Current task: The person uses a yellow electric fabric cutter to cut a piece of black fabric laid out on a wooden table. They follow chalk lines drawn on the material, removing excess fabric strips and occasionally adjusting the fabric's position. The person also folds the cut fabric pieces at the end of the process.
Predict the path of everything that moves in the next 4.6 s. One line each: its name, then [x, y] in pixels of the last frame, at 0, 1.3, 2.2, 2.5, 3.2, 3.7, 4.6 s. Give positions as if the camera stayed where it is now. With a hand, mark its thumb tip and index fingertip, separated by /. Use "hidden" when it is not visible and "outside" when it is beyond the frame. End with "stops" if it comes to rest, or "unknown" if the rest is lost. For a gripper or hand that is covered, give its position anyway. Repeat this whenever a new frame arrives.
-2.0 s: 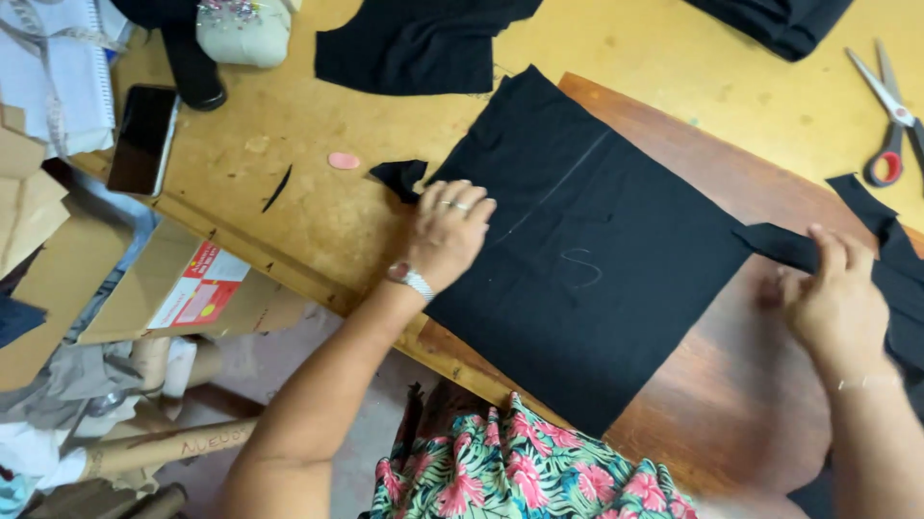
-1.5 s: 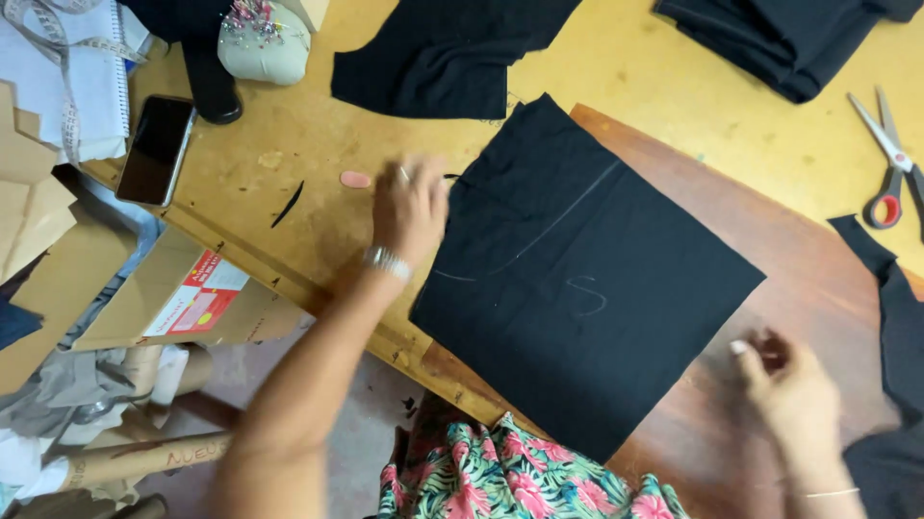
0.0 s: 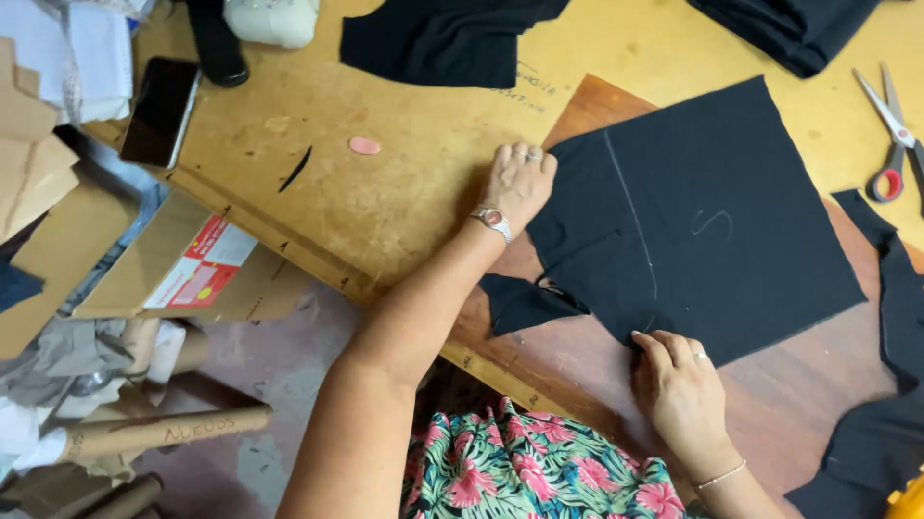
yellow electric fabric cutter: [911, 503] [911, 503] [911, 503] [911, 503] outside outside outside
black fabric panel with chalk S: [693, 231] [657, 273] [652, 261] stops
left hand: [535, 166]/[543, 167] [482, 289]/[488, 274] [465, 260]/[427, 212] [393, 225]/[354, 203] [395, 225]/[357, 203] stops
right hand: [642, 355]/[639, 333] [688, 440]/[692, 420] [851, 482]/[889, 462] outside outside outside outside

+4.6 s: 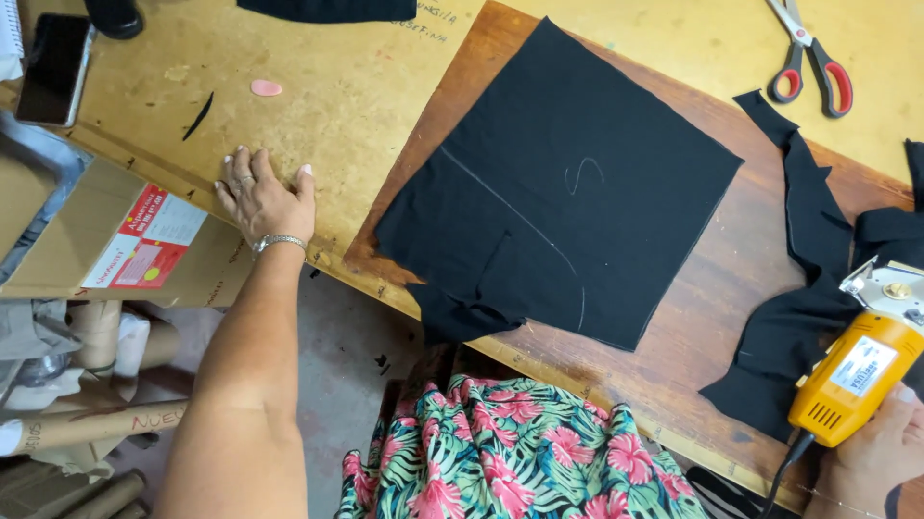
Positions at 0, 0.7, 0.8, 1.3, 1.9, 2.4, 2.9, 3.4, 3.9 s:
yellow electric fabric cutter: [865, 363] [863, 360] [866, 361] [859, 361] [864, 364] [882, 363] outside [751, 434] [640, 439]
left hand: [304, 171]/[266, 155] [297, 174]/[261, 154] [298, 174]/[261, 155] [301, 176]/[265, 156] [302, 175]/[265, 156] [303, 173]/[265, 153] [308, 174]/[272, 152] [418, 243]/[421, 216] [506, 336]/[525, 305]
right hand: [911, 386]/[874, 375] [906, 388]/[885, 381] [902, 380]/[884, 379] [873, 367]/[869, 370] [847, 351]/[867, 368] [856, 364]/[865, 363] outside [768, 499]/[713, 376] [611, 466]/[625, 429]

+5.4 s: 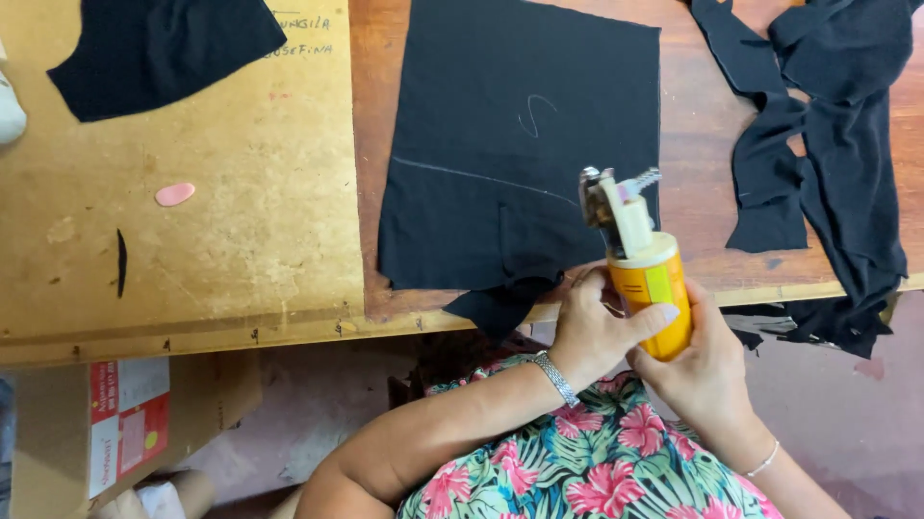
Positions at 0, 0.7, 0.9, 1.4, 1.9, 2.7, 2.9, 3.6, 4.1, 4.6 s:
yellow electric fabric cutter: [645, 280] [678, 280] [704, 300] [685, 358] [671, 337] [674, 303] [674, 289] [659, 237] [631, 201] [573, 169]
left hand: [667, 311]/[634, 284] [693, 316]/[653, 269] [695, 350]/[670, 303] [549, 248]/[559, 250] [552, 249]/[558, 260] [551, 255]/[555, 265] [545, 250]/[551, 269] [555, 254]/[552, 270] [554, 255]/[556, 270] [567, 255]/[559, 271]
right hand: [637, 349]/[672, 279] [657, 345]/[685, 300] [689, 360]/[704, 322] [682, 418]/[693, 385] [658, 386]/[676, 366] [668, 345]/[686, 314] [669, 331]/[683, 305] [675, 286]/[678, 244] [661, 246]/[650, 200] [600, 215]/[591, 177]

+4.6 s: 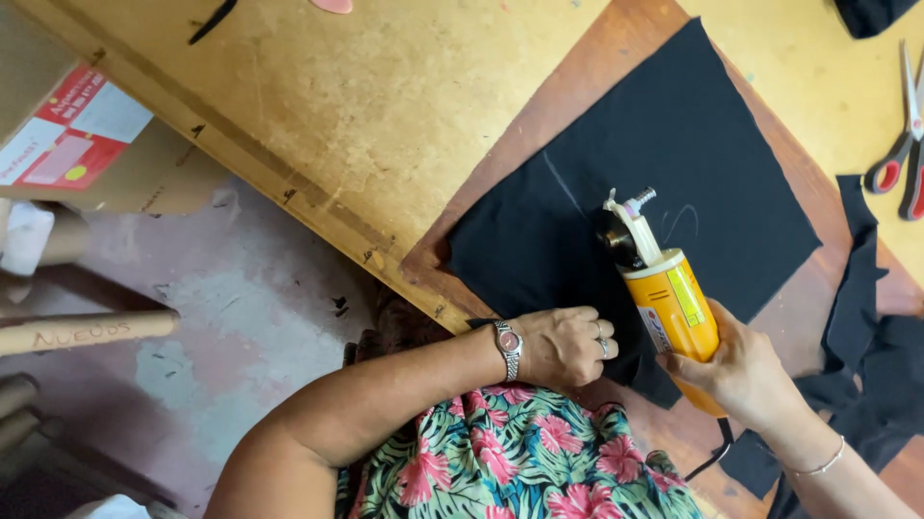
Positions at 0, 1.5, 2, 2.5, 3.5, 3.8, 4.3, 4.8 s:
yellow electric fabric cutter: [668, 298] [792, 395] [787, 342] hidden hidden hidden hidden [833, 444]
black fabric panel with chalk S: [657, 202] [657, 202] [668, 198] [606, 192] [588, 201] [588, 201] [588, 201] [572, 207]
black shaped fabric panel: outside outside outside outside outside hidden hidden [612, 203]
squarish black fabric offcut: hidden [510, 101] [799, 286] stops
left hand: [601, 362]/[581, 367] [581, 106]/[563, 100] [709, 408]/[736, 361] [457, 232]/[471, 228] outside outside outside [458, 290]/[462, 278]
right hand: [660, 358]/[673, 317] [799, 428]/[784, 396] [811, 354]/[807, 335] unknown

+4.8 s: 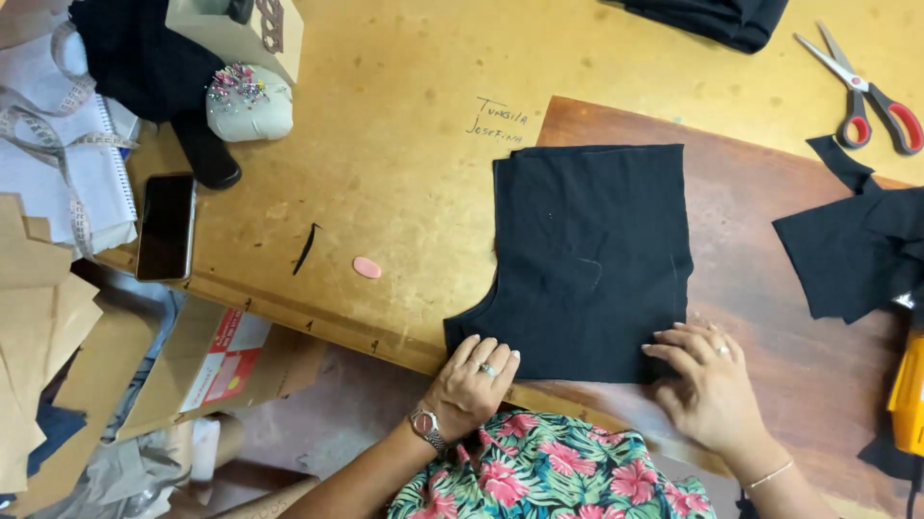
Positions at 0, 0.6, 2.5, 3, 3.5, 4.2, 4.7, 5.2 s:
yellow electric fabric cutter: [910, 392] [910, 392] outside outside outside outside outside hidden
narrow black fabric strip: [840, 163] [840, 163] [840, 163] [840, 163] [840, 163] [867, 258] [711, 235] [638, 151]
large black fabric remnant: outside outside outside outside outside outside [672, 350] [659, 348]
squarish black fabric offcut: [845, 252] [845, 252] [845, 252] [845, 252] [845, 252] [845, 252] [845, 252] [713, 144]
left hand: [515, 362]/[515, 353] [497, 300]/[513, 285] unknown
right hand: [657, 390]/[645, 350] [679, 328]/[657, 290] [882, 376]/outside outside outside outside outside outside

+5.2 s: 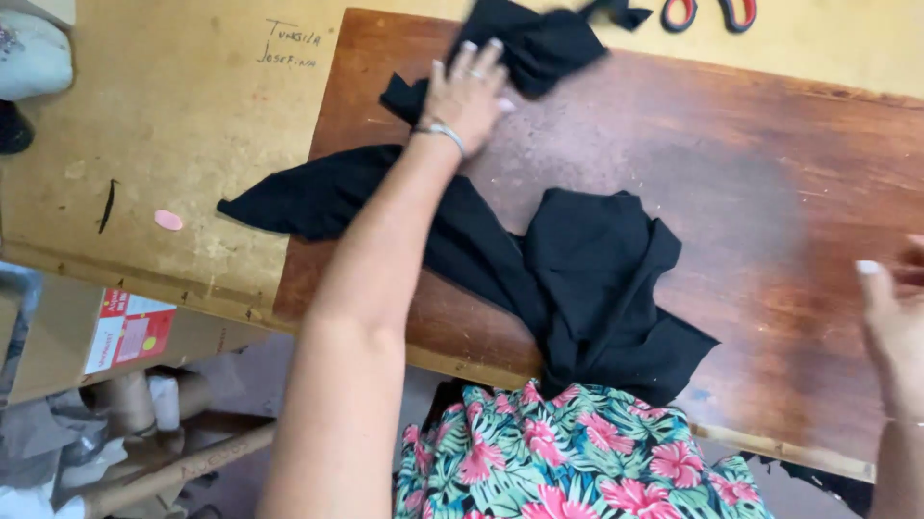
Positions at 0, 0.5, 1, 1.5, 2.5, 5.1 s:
narrow black fabric strip: [469, 58] [286, 65] stops
large black fabric remnant: [513, 274] [491, 258] [489, 262] [547, 296] [569, 266] [517, 237]
crumpled black fabric scrap: [599, 267] [753, 230] [764, 174] stops
left hand: [510, 107]/[506, 68] [402, 182]/[403, 154] [416, 217]/[402, 206] [377, 345]/[377, 319] [437, 260]/[423, 227] [355, 313]/[341, 268]
right hand: [872, 263]/[907, 241] [873, 205]/[840, 205] [651, 340]/[667, 345] unknown

